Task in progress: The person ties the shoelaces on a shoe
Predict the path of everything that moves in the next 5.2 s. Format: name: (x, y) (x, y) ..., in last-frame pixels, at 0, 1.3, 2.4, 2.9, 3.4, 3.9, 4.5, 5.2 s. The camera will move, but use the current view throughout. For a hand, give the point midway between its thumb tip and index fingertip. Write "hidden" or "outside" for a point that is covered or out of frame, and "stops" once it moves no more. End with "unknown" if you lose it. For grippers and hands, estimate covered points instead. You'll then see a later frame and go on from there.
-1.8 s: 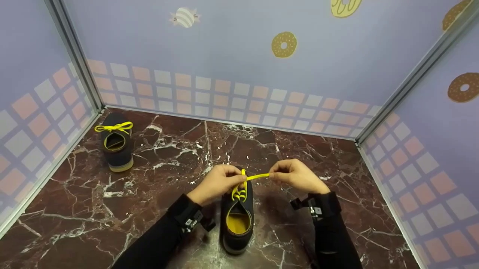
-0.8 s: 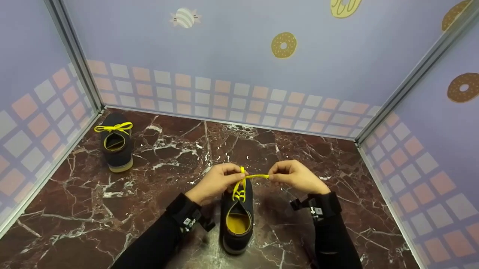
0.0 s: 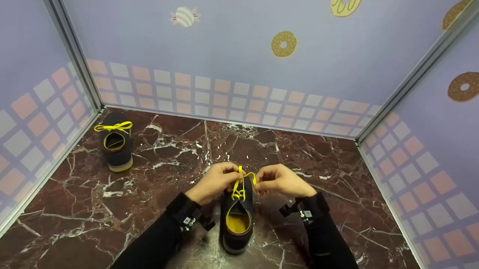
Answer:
right hand: (253, 184) (243, 182) (243, 191) (240, 192) (240, 193) (238, 193) (239, 192) (252, 186)

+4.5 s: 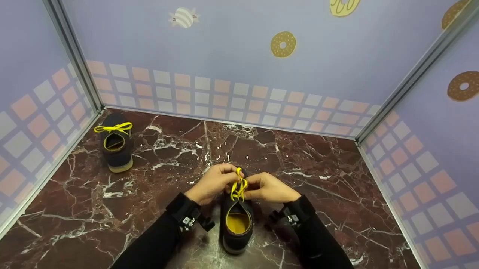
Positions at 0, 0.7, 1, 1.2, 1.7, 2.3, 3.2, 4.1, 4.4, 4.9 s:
yellow shoelace: (239, 187) (240, 189) (240, 189) (238, 187) (238, 187) (239, 189) (239, 189) (238, 195) stops
left hand: (238, 176) (239, 179) (238, 176) (235, 174) (230, 173) (221, 175) (224, 190) (223, 197) (224, 198) (218, 199)
right hand: (239, 193) (252, 187) (255, 184) (257, 184) (262, 182) (268, 183) (270, 186) (246, 196) (249, 198) (258, 193)

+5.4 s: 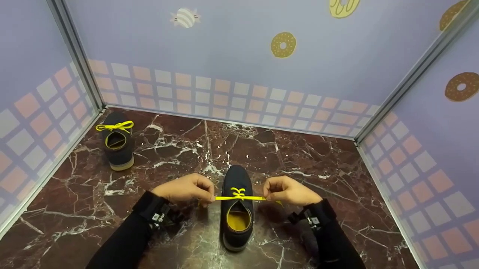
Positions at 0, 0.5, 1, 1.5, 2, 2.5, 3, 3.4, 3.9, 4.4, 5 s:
left hand: (210, 198) (205, 201) (203, 200) (212, 192) (219, 191) (225, 195) (224, 183) (225, 183) (225, 178) stops
right hand: (264, 195) (268, 196) (269, 195) (262, 189) (256, 196) (249, 197) stops

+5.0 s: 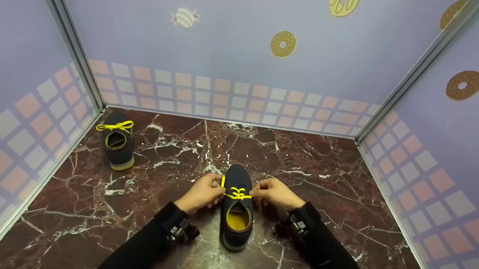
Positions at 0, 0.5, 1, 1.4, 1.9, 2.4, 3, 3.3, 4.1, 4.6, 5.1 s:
yellow shoelace: (238, 195) (239, 195) (238, 195) (239, 195) (238, 195) (237, 193) (236, 191) (236, 191) (234, 191) (232, 189) (231, 188)
right hand: (249, 194) (252, 188) (249, 182) (249, 175) (244, 168) (232, 166) (231, 167) (239, 173) (237, 187) (230, 195) (230, 195)

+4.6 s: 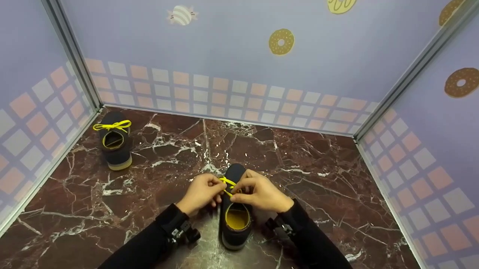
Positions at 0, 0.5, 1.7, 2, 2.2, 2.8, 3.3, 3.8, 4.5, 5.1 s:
yellow shoelace: (231, 188) (230, 187) (228, 186) (228, 186) (227, 187) (226, 193) (225, 197) (226, 195) (227, 193) (228, 191)
left hand: (223, 184) (223, 183) (216, 179) (214, 182) (213, 189) (210, 202) (200, 209) (202, 208) (214, 205) (220, 201)

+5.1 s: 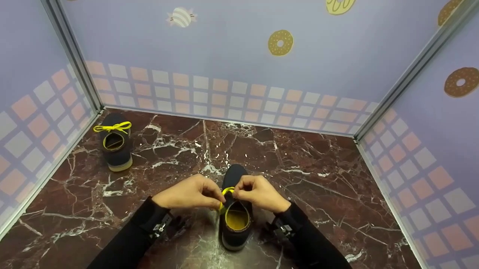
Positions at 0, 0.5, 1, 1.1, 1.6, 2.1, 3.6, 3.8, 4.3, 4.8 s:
left hand: (220, 202) (217, 196) (217, 185) (217, 183) (216, 179) (217, 174) (224, 198) (229, 200) (234, 202) (233, 202)

